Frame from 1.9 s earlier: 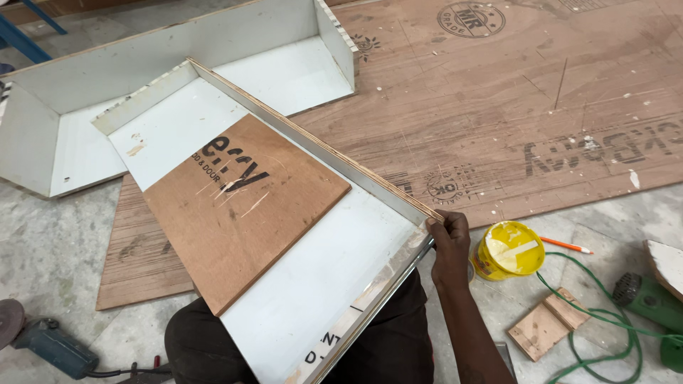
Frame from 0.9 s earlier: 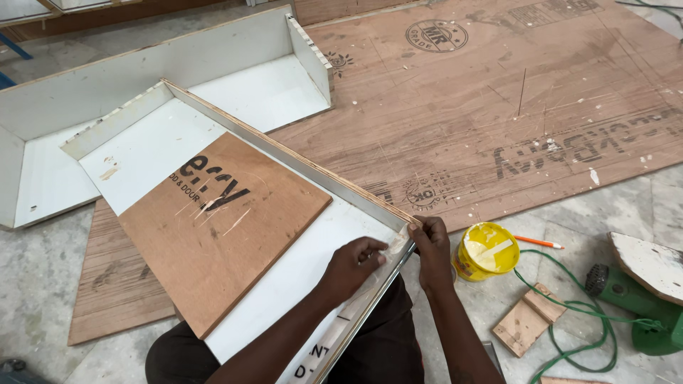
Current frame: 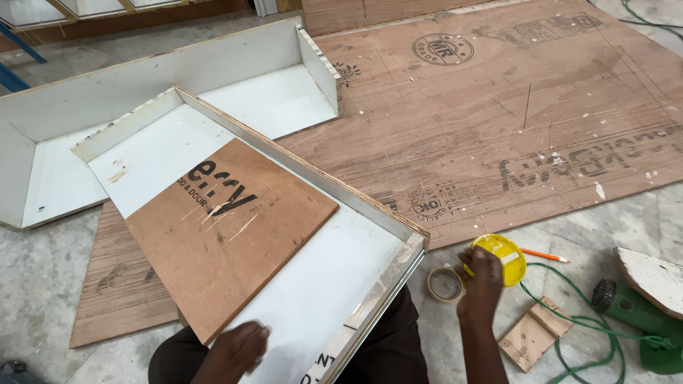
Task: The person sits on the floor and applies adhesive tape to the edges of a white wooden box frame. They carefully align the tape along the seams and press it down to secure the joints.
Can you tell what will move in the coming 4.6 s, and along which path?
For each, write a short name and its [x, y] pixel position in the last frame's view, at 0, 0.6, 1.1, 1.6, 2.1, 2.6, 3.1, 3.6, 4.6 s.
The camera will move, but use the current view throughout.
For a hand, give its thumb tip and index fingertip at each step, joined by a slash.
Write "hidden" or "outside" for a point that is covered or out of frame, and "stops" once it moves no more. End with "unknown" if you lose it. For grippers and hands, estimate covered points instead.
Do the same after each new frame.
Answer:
left hand: [266, 329]/[256, 353] [361, 273]/[353, 291] [369, 265]/[371, 267] [396, 234]/[396, 233] [409, 229]/[410, 224] [419, 211]/[435, 221] [516, 338]/[507, 291] [502, 344]/[487, 297] [494, 353]/[480, 313]
right hand: [483, 253]/[478, 248] [409, 311]/[421, 280] [437, 282]/[445, 263] [455, 248]/[456, 234] [452, 247]/[452, 235] [481, 249]/[471, 233] [518, 289]/[498, 281] [514, 301]/[496, 276] [501, 349]/[470, 337]

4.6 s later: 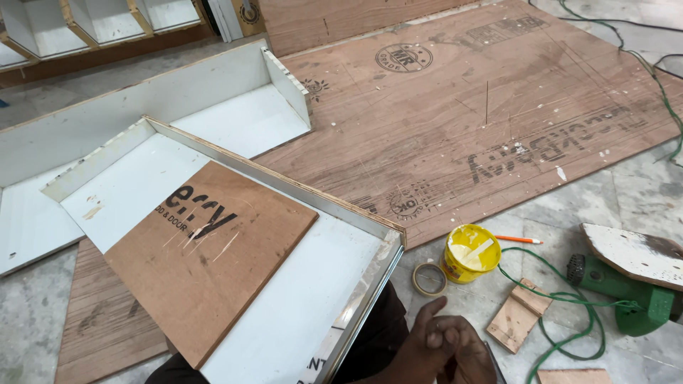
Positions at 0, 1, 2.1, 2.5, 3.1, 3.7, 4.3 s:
white wooden box frame with brown plywood panel: [229, 252] [229, 252] [229, 252] [229, 252] [173, 244] [186, 225] [207, 208]
marble-patterned edge strip with black lettering: [348, 315] [348, 315] [348, 315] [348, 315] [349, 328] stops
left hand: [456, 337]/[443, 302] [450, 370]/outside unknown

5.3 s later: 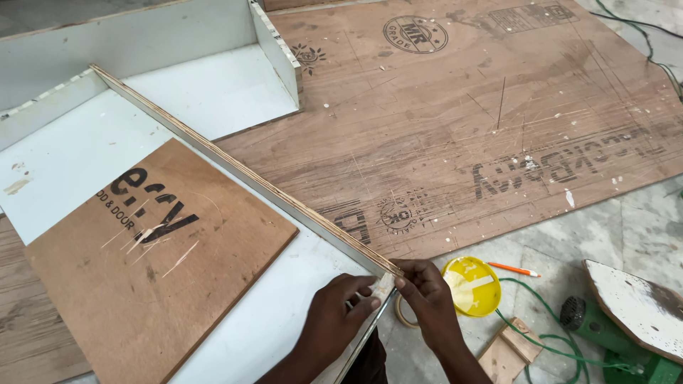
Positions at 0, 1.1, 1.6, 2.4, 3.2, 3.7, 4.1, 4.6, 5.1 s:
white wooden box frame with brown plywood panel: [194, 245] [185, 260] [157, 300] [151, 295] [157, 290] [185, 262] [180, 263] [192, 257] [193, 259]
marble-patterned edge strip with black lettering: [341, 355] [325, 371] outside outside outside outside stops
left hand: [375, 303]/[371, 286] [365, 309]/[363, 290] outside outside outside outside unknown
right hand: [398, 280]/[398, 267] [391, 268]/[400, 263] [393, 266]/[402, 260] [394, 265]/[404, 258] [395, 268]/[403, 263] [391, 275]/[402, 268] stops

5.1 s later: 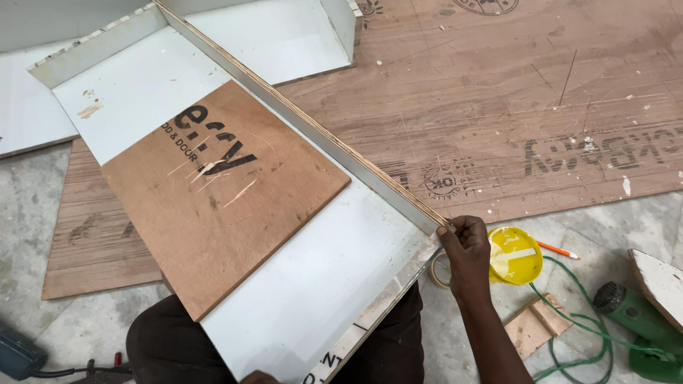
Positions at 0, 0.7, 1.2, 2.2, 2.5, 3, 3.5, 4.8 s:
marble-patterned edge strip with black lettering: [368, 318] [371, 318] [372, 317] [379, 311] [383, 305] [385, 302] [381, 308] [379, 302]
left hand: [301, 382]/[300, 367] [361, 352]/[351, 322] [361, 345]/[351, 322] [429, 248]/[427, 235] [432, 241]/[429, 235] [433, 241]/[432, 235] [430, 241]/[429, 234] [433, 235]/[431, 230]
right hand: [442, 229]/[453, 223] [442, 231]/[453, 226] [442, 230]/[453, 226] [453, 237]/[450, 229] [446, 239]/[451, 229] [444, 238]/[449, 229] [458, 238]/[448, 229] [449, 236]/[448, 226]

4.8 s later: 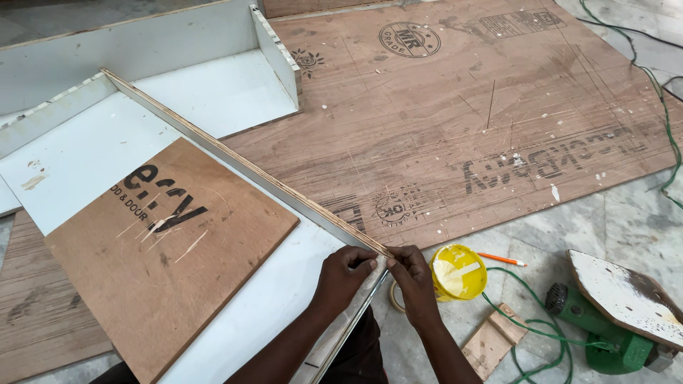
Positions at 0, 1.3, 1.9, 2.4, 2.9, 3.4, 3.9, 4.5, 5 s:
left hand: [374, 263]/[374, 258] [375, 261]/[374, 259] [377, 257]/[376, 258] [366, 286]/[360, 286] outside [324, 340]/[314, 348] [386, 254]/[380, 256] [350, 308]/[340, 311] outside
right hand: [390, 261]/[389, 252] [397, 264]/[389, 251] [385, 257]/[389, 252] [391, 253]/[396, 249] [391, 253]/[396, 248] [390, 253]/[395, 248] [395, 251]/[399, 246] stops

